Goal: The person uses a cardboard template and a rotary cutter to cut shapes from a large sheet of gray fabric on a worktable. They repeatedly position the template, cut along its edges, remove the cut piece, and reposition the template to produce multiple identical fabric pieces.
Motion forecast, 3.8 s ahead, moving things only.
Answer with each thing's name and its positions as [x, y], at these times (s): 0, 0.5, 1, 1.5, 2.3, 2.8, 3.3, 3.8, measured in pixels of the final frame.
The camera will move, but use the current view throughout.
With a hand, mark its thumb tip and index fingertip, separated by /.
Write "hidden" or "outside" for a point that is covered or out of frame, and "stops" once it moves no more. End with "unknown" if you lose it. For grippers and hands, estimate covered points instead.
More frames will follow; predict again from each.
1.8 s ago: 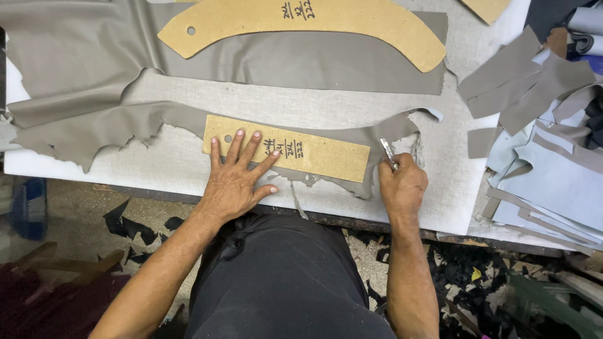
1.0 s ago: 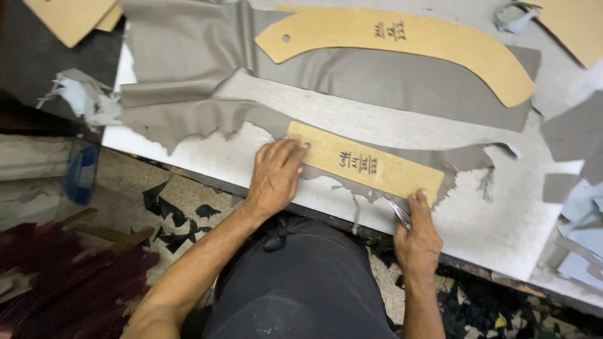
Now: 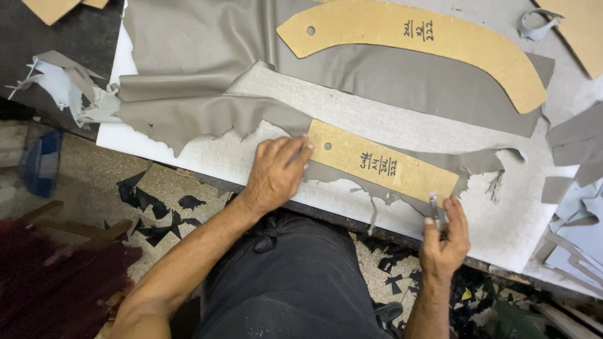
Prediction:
narrow cardboard cuff template: [383, 164] [383, 164] [357, 165] [351, 161] [379, 174] [391, 177] [393, 176] [383, 176]
metal cutting knife: [436, 215] [326, 123] [465, 187] [437, 195] [357, 220] [313, 160] [321, 182] hidden
left hand: [311, 166]/[315, 150] [353, 212]/[354, 175] [343, 205]/[351, 176] [412, 212]/[431, 185] [364, 151]/[345, 140] [365, 152]/[358, 147] [347, 158]/[372, 158] [334, 160]/[366, 159]
right hand: [432, 219]/[445, 201] [347, 139]/[336, 118] [488, 208]/[472, 187] [433, 206]/[441, 190] [348, 235]/[358, 218] [310, 157]/[317, 147] [338, 198]/[330, 182] [324, 193]/[315, 172]

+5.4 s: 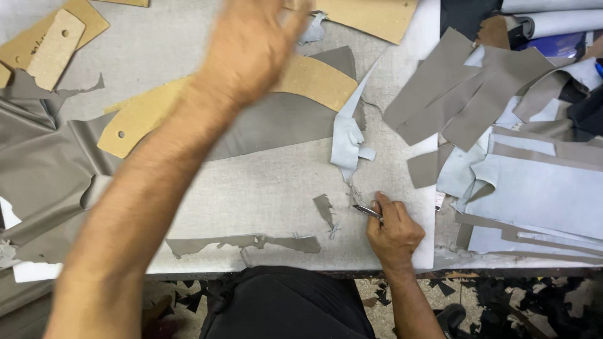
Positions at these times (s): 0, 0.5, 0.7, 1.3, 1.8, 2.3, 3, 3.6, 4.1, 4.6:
metal cutting knife: [368, 212] [379, 206] [360, 198] [336, 205] [404, 182] [408, 175] [413, 166] stops
large gray fabric sheet: [75, 165] [75, 165] [75, 165] [75, 165] [75, 165] [77, 161] [107, 211] [126, 216] [126, 222] [133, 218]
bunch of gray and pale blue fabric scraps: [334, 179] [272, 233] [259, 243] hidden hidden hidden hidden hidden hidden hidden
right hand: [376, 203]/[380, 192] [399, 195]/[398, 185] [376, 191]/[380, 181] [348, 202]/[355, 199] [427, 181]/[449, 168] [401, 110]/[409, 124] [411, 195]/[427, 191] [397, 183]/[409, 174] [403, 193]/[404, 187] [418, 188]/[415, 185]

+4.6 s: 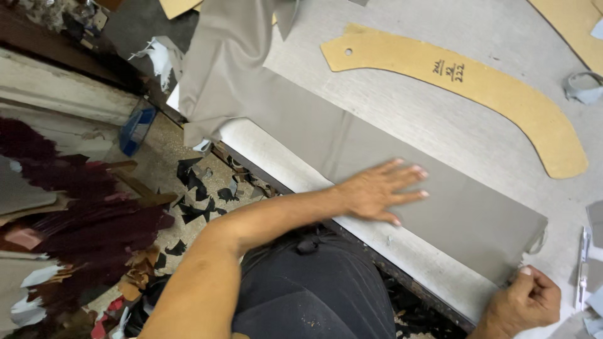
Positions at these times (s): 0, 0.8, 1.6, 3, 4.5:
large gray fabric sheet: [306, 127] [296, 112] [279, 117] [283, 127] [321, 137]
wide tapered cardboard template: outside outside outside hidden [291, 86]
left hand: [398, 224]/[422, 192] [298, 129]/[292, 82] [273, 7]/outside [352, 32]/[363, 9] [256, 66]/[260, 58]
right hand: [521, 280]/[520, 276] [323, 148]/[349, 114] [349, 140]/[367, 122] [386, 211]/[422, 199] [361, 234]/[369, 223]

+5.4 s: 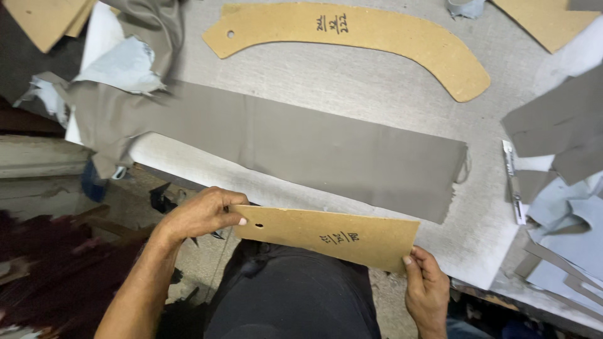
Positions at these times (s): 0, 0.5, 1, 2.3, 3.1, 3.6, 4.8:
wide tapered cardboard template: [328, 237] [349, 231] [347, 214] [359, 166] [354, 171] stops
left hand: [249, 219]/[247, 216] [265, 222]/[272, 205] [265, 208]/[270, 186] [295, 166]/[295, 153] [420, 215]/[437, 179] [421, 216]/[439, 182] [436, 236]/[451, 190]
right hand: [409, 258]/[410, 246] [431, 256]/[431, 244] [431, 246]/[437, 235] [443, 217]/[450, 205] [451, 146]/[459, 144] [439, 146]/[448, 139] [510, 182]/[519, 170]

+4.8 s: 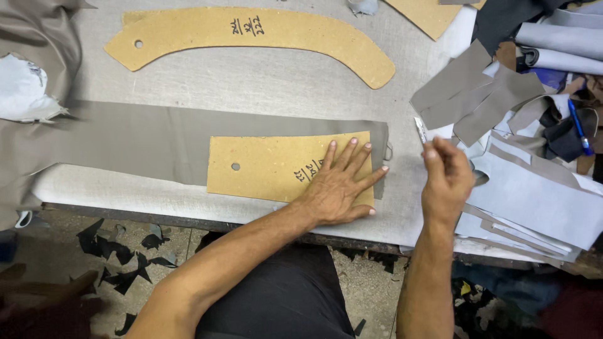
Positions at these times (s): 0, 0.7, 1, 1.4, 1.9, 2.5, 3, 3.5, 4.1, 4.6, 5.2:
wide tapered cardboard template: [294, 169] [296, 152] [296, 150] [296, 156] [296, 158] [308, 164] [304, 164] [309, 226] [312, 167] [303, 162] [302, 162]
left hand: [376, 212]/[381, 169] [359, 184]/[367, 147] [360, 185]/[367, 147] [360, 191]/[366, 154] [356, 188]/[366, 154] [223, 190]/[222, 174] [223, 188]/[222, 172] [219, 235]/[222, 228] [214, 182]/[219, 171] [226, 194]/[222, 170] [220, 190]/[217, 171]
right hand: [424, 153]/[428, 142] [370, 204]/[368, 198] [367, 203]/[365, 198] [392, 199]/[390, 193] [372, 199]/[375, 190] [380, 201]/[383, 193] [377, 203]/[380, 195] [390, 240]/[391, 233] [383, 173]/[388, 165] [376, 202]/[376, 194] [416, 184]/[421, 172]

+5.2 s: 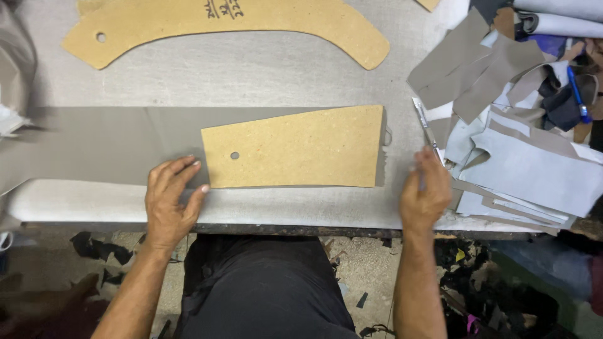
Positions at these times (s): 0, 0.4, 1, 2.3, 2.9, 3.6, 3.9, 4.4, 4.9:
metal cutting knife: [428, 130] [439, 113] [222, 125] [381, 177] [255, 182] [245, 213] [305, 206] [397, 196] [386, 175]
wide tapered cardboard template: [296, 151] [308, 145] [317, 140] [295, 154] [324, 151] [331, 155] [325, 156] [301, 154] [292, 162]
left hand: [213, 188]/[207, 168] [296, 212]/[292, 188] [307, 203]/[294, 159] [349, 173]/[360, 124] [280, 131]/[296, 123] [282, 145]/[307, 139] [264, 153]/[305, 133] [235, 147]/[288, 138] [254, 171]/[256, 146]
right hand: [414, 163]/[418, 150] [439, 130]/[440, 112] [258, 128]/[232, 114] [378, 183]/[384, 166] [258, 199]/[260, 178] [254, 228]/[253, 209] [271, 211]/[252, 191] [416, 204]/[400, 192] [386, 180]/[392, 167]

